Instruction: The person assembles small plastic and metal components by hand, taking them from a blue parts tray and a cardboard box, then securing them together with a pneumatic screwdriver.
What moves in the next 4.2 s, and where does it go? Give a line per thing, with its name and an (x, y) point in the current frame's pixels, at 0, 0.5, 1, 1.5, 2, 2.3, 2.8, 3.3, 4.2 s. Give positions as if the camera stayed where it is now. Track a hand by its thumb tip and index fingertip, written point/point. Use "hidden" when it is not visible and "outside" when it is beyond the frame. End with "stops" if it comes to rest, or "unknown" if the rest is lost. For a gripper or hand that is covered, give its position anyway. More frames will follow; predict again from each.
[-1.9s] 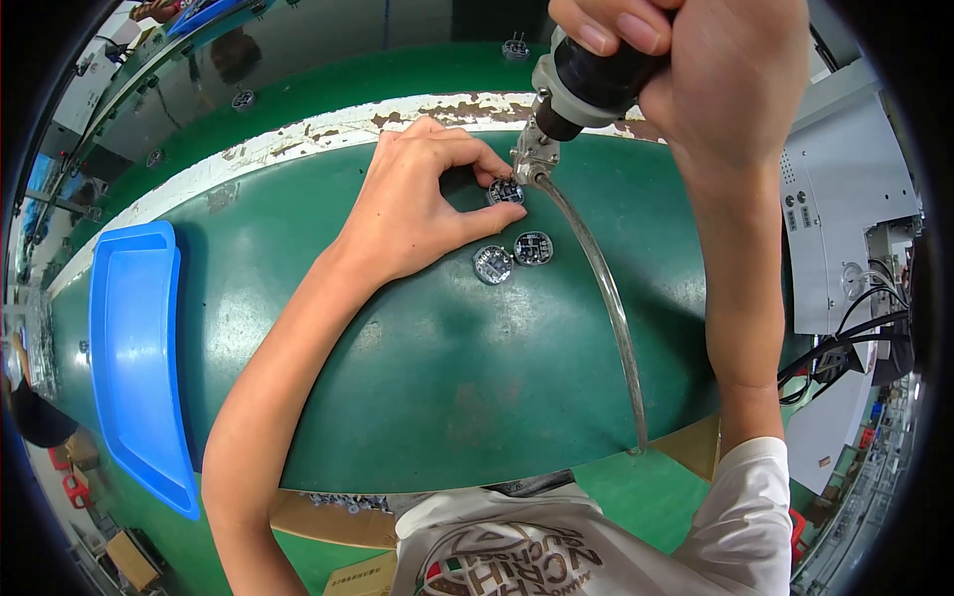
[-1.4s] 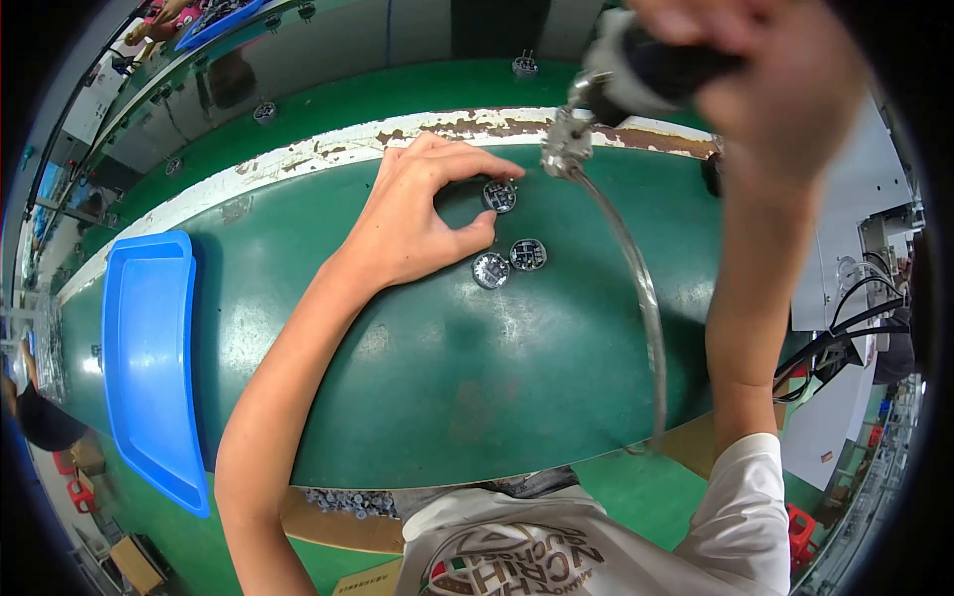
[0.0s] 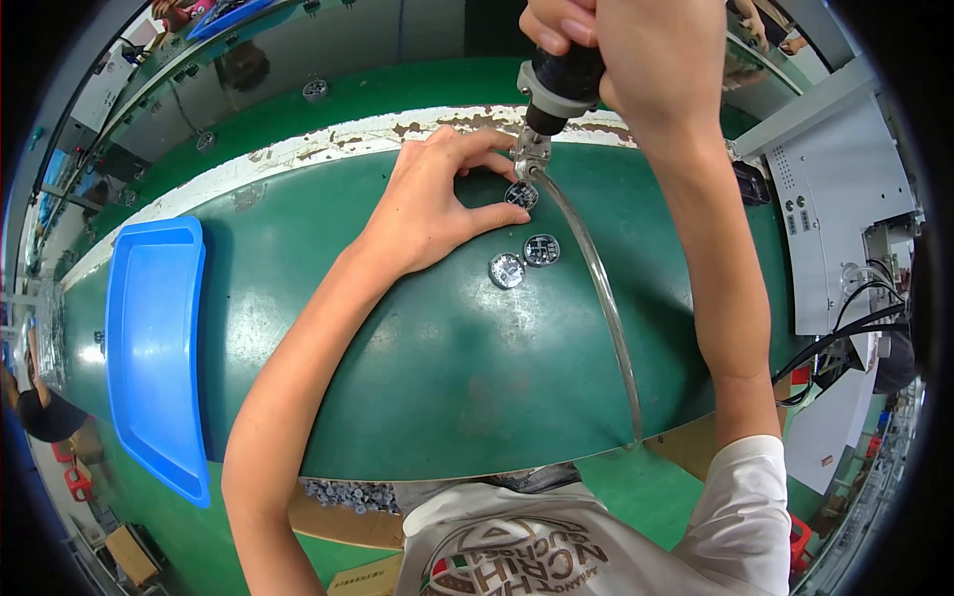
black pneumatic screwdriver: (566, 77) (781, 81) (714, 57) (630, 77) (594, 83) (578, 75) (678, 54) (628, 73) (574, 72)
round plastic and metal component: (520, 195) (522, 239) stops
round plastic and metal component: (315, 89) (315, 89) (357, 82) (509, 183) (510, 185) (504, 185) (509, 186) stops
left hand: (519, 215)/(515, 145) (497, 180)/(504, 127) (391, 92)/(360, 81) (523, 215)/(475, 185) (531, 217)/(479, 189) (532, 215)/(479, 190) (523, 209)/(494, 185) (527, 206)/(506, 173) (528, 205)/(501, 178)

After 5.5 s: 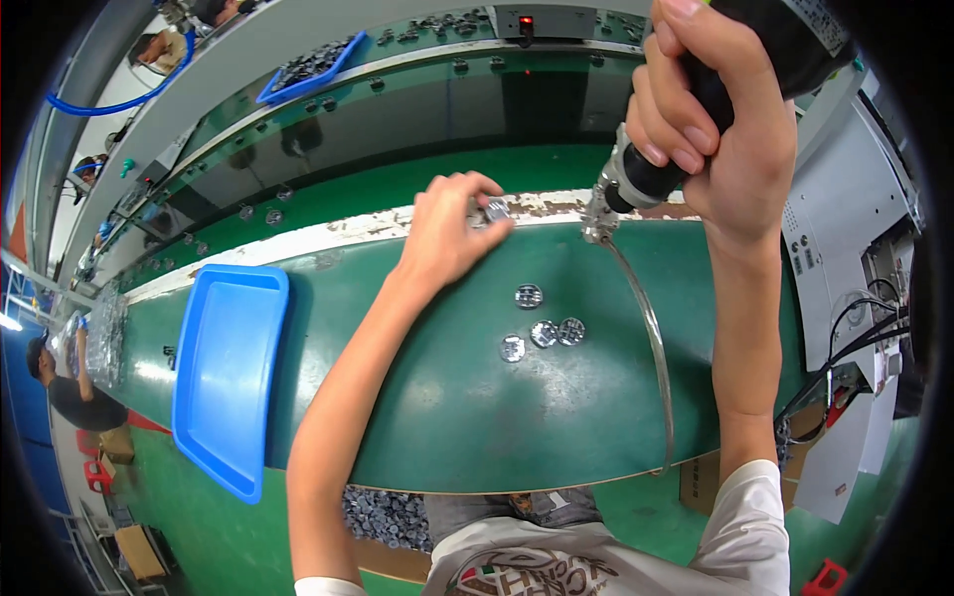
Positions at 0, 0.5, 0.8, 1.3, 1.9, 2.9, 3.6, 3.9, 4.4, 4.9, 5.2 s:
black pneumatic screwdriver: (656, 167) (572, 189) (564, 192) (548, 177) (633, 193) (549, 201) (643, 175) (642, 163) (627, 174) (563, 196) (557, 197)
round plastic and metal component: (495, 210) (534, 262) (532, 263) (535, 262) (522, 257) (523, 262) (533, 279) (536, 302) stops
round plastic and metal component: (273, 216) (273, 216) (273, 216) (273, 216) (273, 216) (273, 216) (273, 216) (331, 211) (451, 210) (513, 267) (507, 268)
left hand: (500, 225)/(489, 200) (546, 286)/(542, 250) (549, 284)/(543, 249) (551, 280)/(540, 249) (554, 285)/(530, 245) (551, 282)/(513, 253) (557, 301)/(520, 265) (403, 187)/(374, 168) (462, 216)/(440, 198) (548, 277)/(514, 254) (551, 278)/(515, 254)
right hand: outside/(657, 43) (547, 28)/(561, 76) (540, 31)/(555, 78) (505, 36)/(530, 84) (718, 26)/(687, 58) (524, 37)/(538, 89) outside/(610, 11) outside/(633, 16) outside/(622, 38) (532, 21)/(545, 88) (529, 29)/(542, 94)

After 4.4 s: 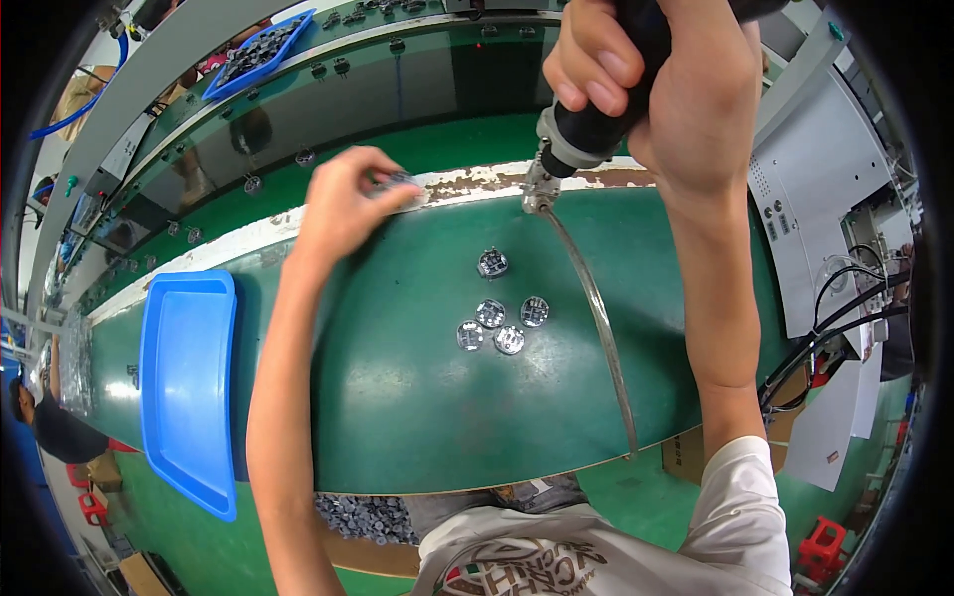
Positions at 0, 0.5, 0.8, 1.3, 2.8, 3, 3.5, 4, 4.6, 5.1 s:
black pneumatic screwdriver: (592, 124) (516, 157) (510, 160) (507, 161) (506, 162) (503, 157) (607, 120) (532, 150) (507, 158) (511, 146)
round plastic and metal component: (394, 185) (475, 239) (470, 241) (469, 242) (478, 242) (479, 241) (464, 234) (492, 235) stops
left hand: (415, 194)/(392, 177) (510, 253)/(472, 230) (514, 254)/(474, 230) (505, 246)/(478, 230) (490, 235)/(481, 225) (491, 237)/(481, 225) (489, 211)/(495, 189) (511, 249)/(502, 222) (516, 250)/(485, 228) (516, 251)/(487, 226)
right hand: outside outside/(490, 35) outside/(487, 43) outside/(485, 44) outside/(486, 66) outside/(480, 68) unknown

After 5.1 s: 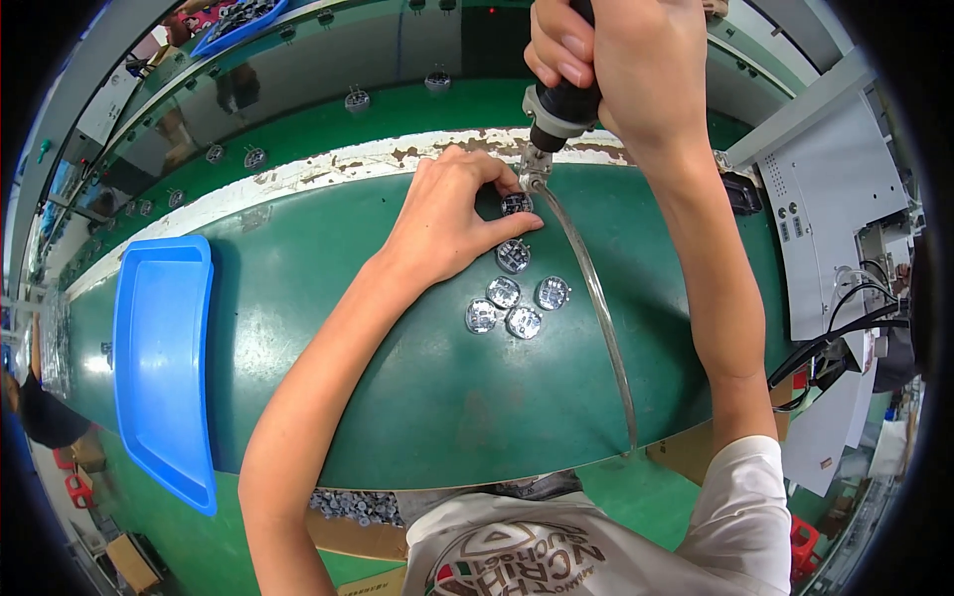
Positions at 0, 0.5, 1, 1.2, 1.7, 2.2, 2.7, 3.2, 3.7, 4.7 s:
black pneumatic screwdriver: (568, 100) (703, 93) (655, 95) (610, 98) (570, 105) (607, 97) (582, 99) (574, 100) (570, 100) (716, 89)
round plastic and metal component: (516, 206) (517, 271) stops
round plastic and metal component: (356, 100) (374, 93) (525, 185) (525, 196) (512, 199) (511, 193) (518, 193) (522, 194) (521, 193) (528, 221)
left hand: (529, 224)/(498, 195) (405, 108)/(369, 83) (514, 207)/(488, 174) (517, 219)/(490, 191) (526, 222)/(496, 195) (520, 218)/(511, 186) (524, 218)/(518, 154) (527, 217)/(519, 149) (528, 218)/(519, 149) (514, 230)/(513, 159)

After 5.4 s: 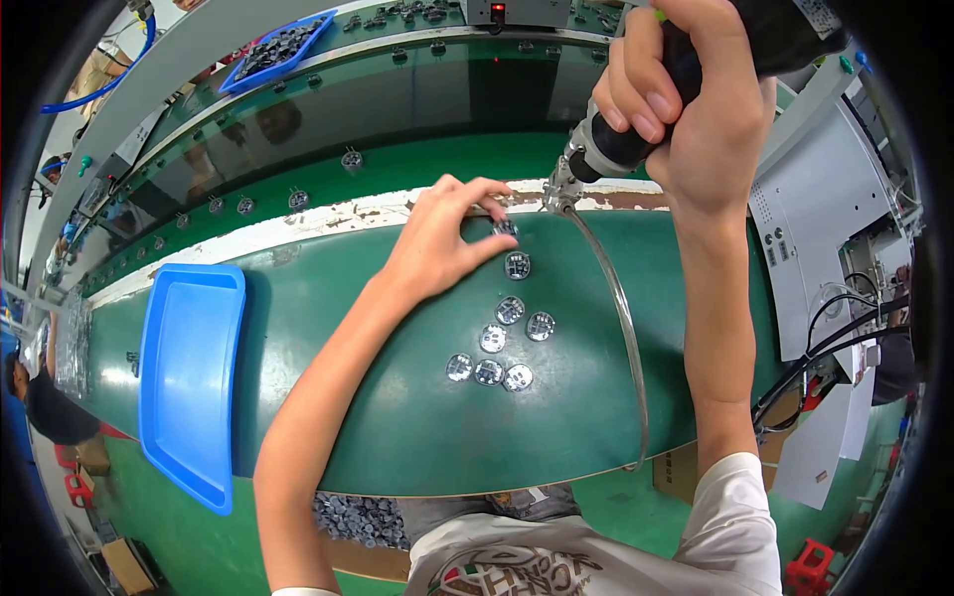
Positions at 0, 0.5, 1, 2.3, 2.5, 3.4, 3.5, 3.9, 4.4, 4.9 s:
black pneumatic screwdriver: (622, 137) (536, 181) (529, 179) (545, 172) (539, 171) (537, 151) (588, 152) (639, 156) (632, 147) (570, 163)
round plastic and metal component: (504, 229) (483, 256) (479, 256) (497, 245) (496, 246) (492, 246) (486, 259) (494, 299) stops
round plastic and metal component: (298, 200) (298, 200) (298, 200) (298, 200) (298, 200) (298, 200) (298, 200) (357, 180) (394, 170) (496, 248)
left hand: (498, 239)/(499, 188) (509, 266)/(507, 216) (507, 267)/(504, 213) (513, 255)/(503, 232) (514, 259)/(505, 233) (512, 260)/(503, 233) (514, 272)/(506, 243) (441, 231)/(432, 205) (415, 182)/(402, 167) (507, 263)/(484, 246)
right hand: outside (518, 10)/(528, 55) (508, 13)/(519, 64) outside/(524, 29) outside/(519, 33) (519, 10)/(510, 37) outside/(581, 2) outside/(669, 10) outside/(644, 2) outside/(574, 26)

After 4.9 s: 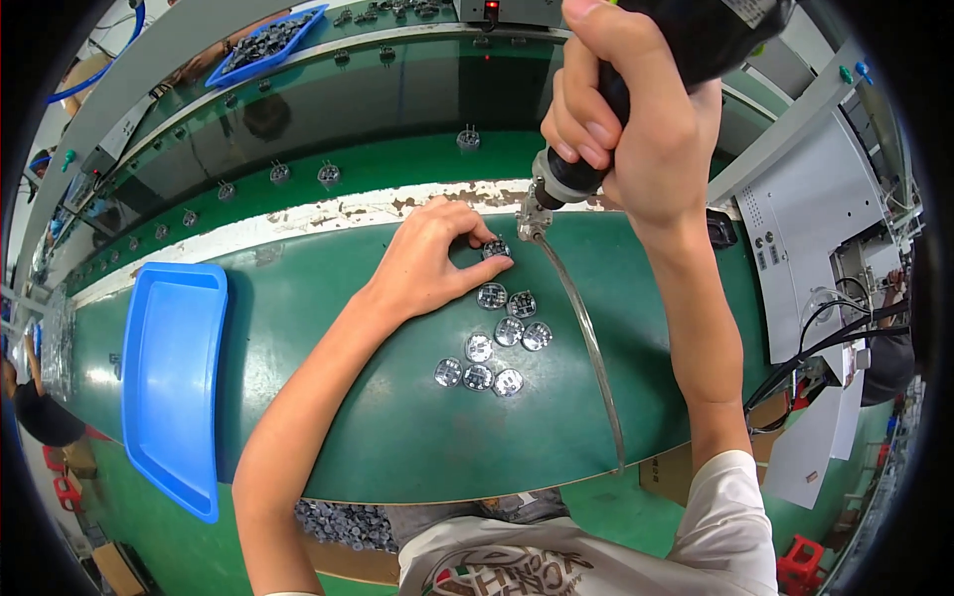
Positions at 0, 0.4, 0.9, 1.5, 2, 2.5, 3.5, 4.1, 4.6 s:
black pneumatic screwdriver: (578, 165) (537, 180) (524, 180) (565, 174) (529, 188) (521, 180) (628, 162) (544, 163) (564, 152)
round plastic and metal component: (495, 250) (494, 251) (493, 247) (505, 253) (508, 255) (508, 253) (504, 279) stops
round plastic and metal component: (328, 174) (328, 174) (328, 174) (328, 174) (328, 174) (328, 174) (490, 203) (494, 238) (487, 237)
left hand: (499, 264)/(476, 247) (496, 264)/(476, 247) (507, 262)/(481, 246) (505, 271)/(507, 215) (503, 271)/(503, 219) (501, 268)/(502, 227) (487, 225)/(484, 183) (502, 260)/(506, 204) (509, 261)/(509, 212)
right hand: outside/(589, 27) (520, 14)/(543, 57) (490, 19)/(510, 72) outside/(572, 17) (511, 15)/(529, 66) (482, 13)/(494, 71) outside/(664, 4) outside/(534, 37) outside/(573, 14)

